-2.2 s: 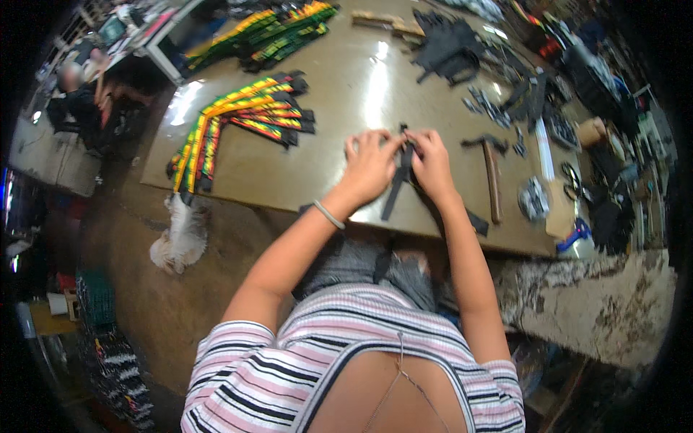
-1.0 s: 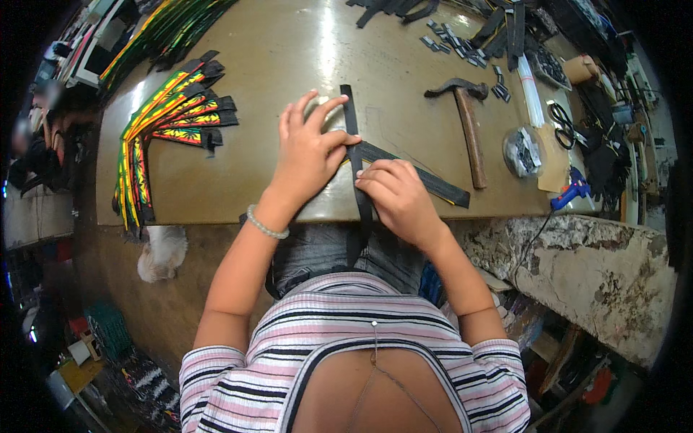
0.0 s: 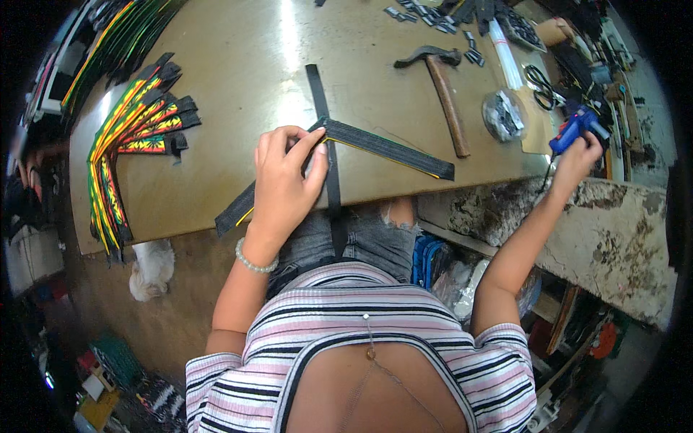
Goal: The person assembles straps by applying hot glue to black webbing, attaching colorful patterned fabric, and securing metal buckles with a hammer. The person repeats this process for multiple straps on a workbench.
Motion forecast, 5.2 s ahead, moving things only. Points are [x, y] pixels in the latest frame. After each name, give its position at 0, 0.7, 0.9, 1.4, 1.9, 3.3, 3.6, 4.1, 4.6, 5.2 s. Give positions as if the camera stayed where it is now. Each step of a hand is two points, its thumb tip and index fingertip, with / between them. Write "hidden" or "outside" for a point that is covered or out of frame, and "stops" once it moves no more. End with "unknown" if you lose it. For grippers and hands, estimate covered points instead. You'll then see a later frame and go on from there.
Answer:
blue hot glue gun: [579, 124] [330, 181] [326, 181] [448, 120] [387, 106] [561, 139] [568, 144] stops
left hand: [317, 156]/[319, 132] [291, 153]/[293, 145] [292, 154]/[290, 146] [316, 160]/[323, 144] [317, 161]/[316, 144] [302, 164]/[309, 146] [303, 157]/[310, 139] [300, 155]/[307, 140] unknown
right hand: [573, 131]/[578, 130] [366, 201]/[368, 160] [351, 212]/[347, 162] [449, 140]/[454, 117] [387, 124]/[402, 94] [541, 146]/[543, 156] [501, 101]/[500, 98] [502, 108]/[504, 105] [517, 100]/[515, 94] [506, 106]/[509, 102]

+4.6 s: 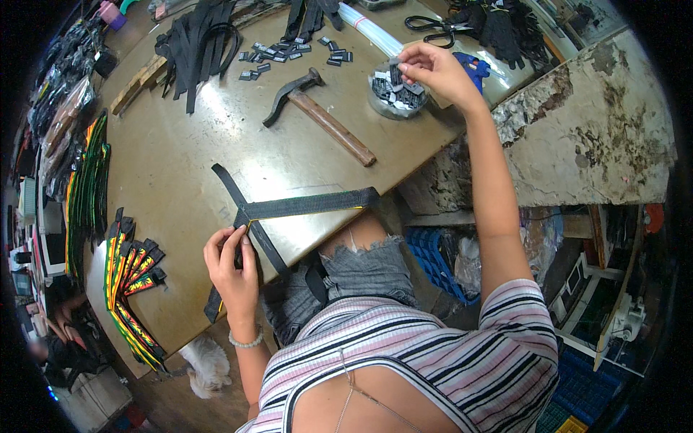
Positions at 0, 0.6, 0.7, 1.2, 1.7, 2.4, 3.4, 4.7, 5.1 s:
bunch of white labels: hidden hidden hidden hidden hidden [420, 78] [256, 223] [257, 255] [260, 268]
right hand: [400, 67]/[397, 61] [395, 80]/[399, 72] [390, 78]/[396, 71] [398, 82]/[399, 81] [410, 82]/[424, 79] [415, 79]/[421, 78] [418, 73]/[424, 67] [298, 222]/[284, 195] [296, 232]/[286, 224]

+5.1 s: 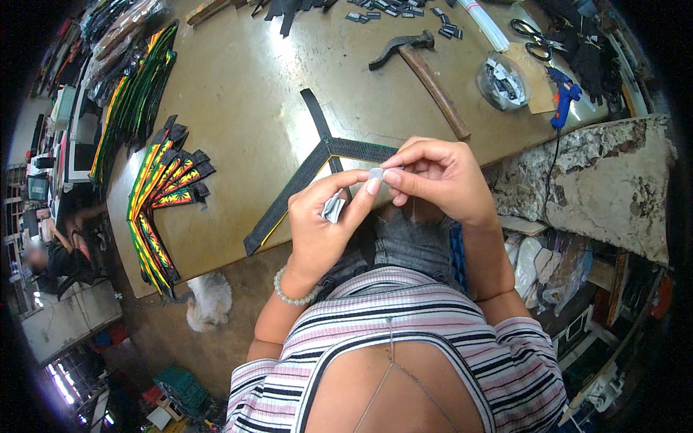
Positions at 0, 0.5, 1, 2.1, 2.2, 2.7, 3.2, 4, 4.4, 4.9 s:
black V-shaped strap with yellow edge: [330, 146] [330, 146] [331, 145] [327, 148] [327, 148] [329, 146] [336, 146] [332, 163] [328, 161] [338, 159]
black webbing strip: [329, 145] [329, 145] [329, 145] [329, 145] [329, 145] [327, 147] [329, 137] [313, 107] stops
wooden-handled hammer: [424, 77] [424, 77] [424, 77] [424, 77] [424, 77] [424, 77] [424, 77] [443, 77] [367, 168] [409, 67]
bunch of white labels: [335, 207] [327, 208] [315, 159] [320, 184] [318, 181] [309, 158] [321, 157] [305, 173] [310, 185] [327, 160]
small white label: [376, 174] [363, 180] [333, 147] [333, 148] [334, 148] [339, 145] [342, 158] stops
left hand: [371, 185]/[367, 176] [353, 190]/[346, 186] [327, 153]/[313, 159] [326, 184]/[320, 170] [324, 180]/[320, 166] [327, 156]/[313, 148] [332, 160]/[318, 146] [323, 178]/[315, 146] [309, 190]/[305, 171] [349, 160]/[316, 159]
right hand: [388, 179]/[379, 168] [373, 179]/[365, 176] [338, 151]/[353, 150] [341, 152]/[353, 152] [341, 151]/[353, 152] [346, 156]/[357, 150] [336, 121]/[324, 117] [429, 87]/[441, 92] [373, 185]/[397, 184] [354, 281]/[374, 277]

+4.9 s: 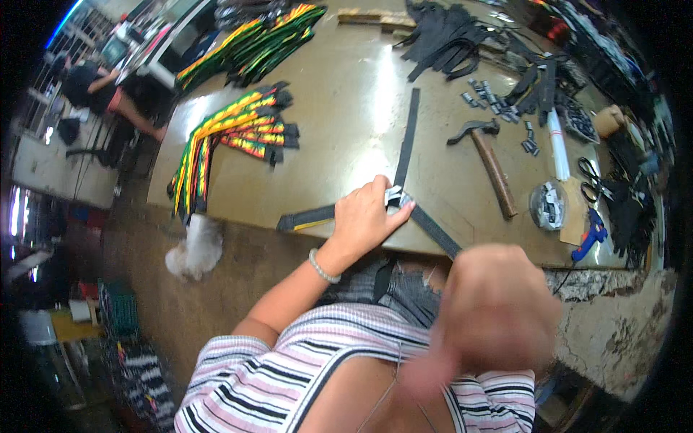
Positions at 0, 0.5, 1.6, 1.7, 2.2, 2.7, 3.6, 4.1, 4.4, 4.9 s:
black V-shaped strap with yellow edge: [401, 199] [391, 207] [543, 65] [534, 59] hidden hidden hidden hidden hidden hidden
black webbing strip: [408, 143] [408, 143] [523, 49] [519, 43] hidden hidden hidden hidden hidden hidden
bunch of white labels: [392, 196] [359, 215] [323, 185] [322, 184] [343, 184] [363, 204] [374, 251] [368, 250] stops
black webbing strip: hidden hidden hidden hidden [427, 69] [391, 129] [393, 165] [393, 159] [390, 154] [391, 163]
curled black webbing strip: hidden [469, 62] [469, 62] [469, 62] [469, 62] [469, 62] [455, 74] [456, 75] [455, 74] [436, 76]
left hand: [408, 205]/[384, 190] [375, 222]/[366, 201] [331, 175]/[341, 159] [328, 175]/[335, 157] [351, 174]/[361, 168] [383, 204]/[383, 210] [391, 254]/[373, 251] [380, 258]/[382, 237] [377, 259]/[386, 238] [381, 254]/[388, 233]
right hand: [413, 272]/[437, 268] [488, 360]/[505, 312] [550, 55]/[552, 54] [535, 54]/[537, 50] [423, 81]/[416, 77] [396, 195]/[391, 173] [410, 76]/[404, 64] [402, 78]/[401, 65] [398, 71]/[399, 62] [399, 107]/[401, 101]

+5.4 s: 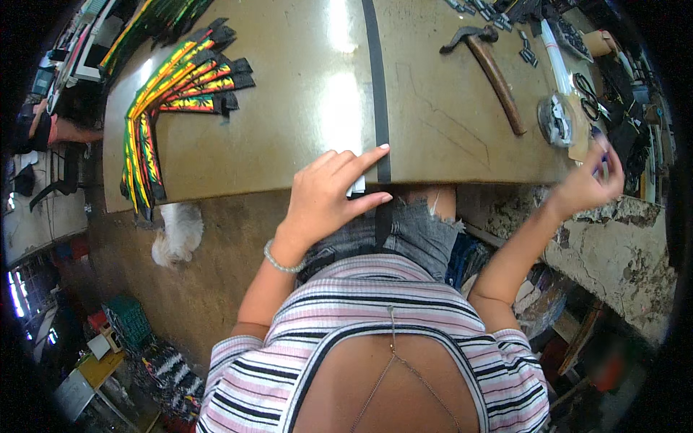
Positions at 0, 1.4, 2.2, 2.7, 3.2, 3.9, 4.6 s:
blue hot glue gun: [599, 149] [437, 70] [612, 122] [599, 134] stops
bunch of white labels: [356, 186] [365, 194] [345, 186] [133, 136] [119, 131] [342, 88] [354, 98]
green, yellow and red V-shaped strap: hidden [130, 118] [130, 118] [135, 115] [215, 41] [380, 84] [377, 83]
left hand: [384, 197]/[385, 150] [385, 192]/[388, 166] [371, 191]/[369, 163] [139, 121]/[127, 128] [188, 75]/[168, 55] [367, 86]/[357, 79] [363, 91]/[368, 81]
right hand: [583, 128]/[598, 141] [440, 82]/[447, 62] [602, 110]/[608, 124] [588, 139]/[585, 154] [511, 73]/[512, 19] [400, 89]/[400, 80] [394, 102]/[384, 76]

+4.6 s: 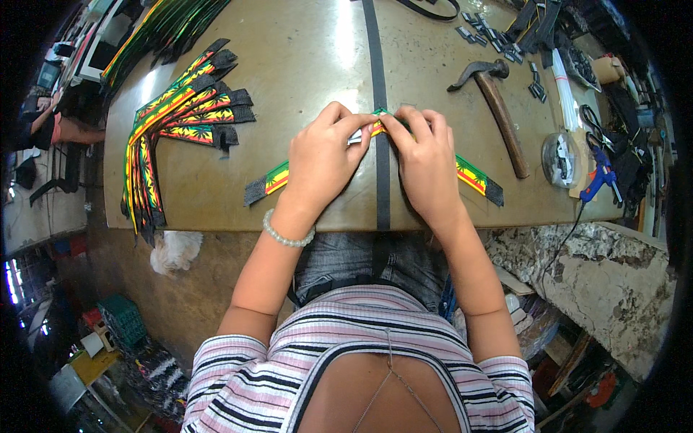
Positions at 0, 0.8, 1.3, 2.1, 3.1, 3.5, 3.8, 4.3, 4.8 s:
blue hot glue gun: [601, 173] [602, 174] [603, 178] [444, 96] [582, 125] [604, 198] stops
bunch of white labels: [356, 136] [348, 137] [345, 136] [353, 136] [338, 136] [335, 139] [335, 140] [343, 141] [345, 178]
black webbing strip: [380, 103] [380, 103] [380, 103] [380, 103] [380, 103] [380, 103] [380, 103] [380, 103] [384, 138]
green, yellow and red V-shaped strap: [380, 121] [375, 120] [374, 120] [383, 122] [374, 122] [369, 120] [370, 123] [375, 125] [378, 159]
left hand: [366, 129]/[371, 118] [365, 129]/[369, 112] [361, 128]/[361, 110] [364, 129]/[362, 118] [355, 128]/[354, 115] [352, 128]/[351, 117] [353, 129]/[352, 119] [359, 130]/[358, 119] [357, 166]/[361, 153]
right hand: [396, 142]/[388, 114] [599, 176]/[608, 194] [599, 169]/[606, 178] [434, 112]/[454, 83] [579, 147]/[580, 139] [593, 187]/[589, 206] [589, 131]/[592, 127] [591, 163]/[590, 161] [536, 96]/[540, 94]

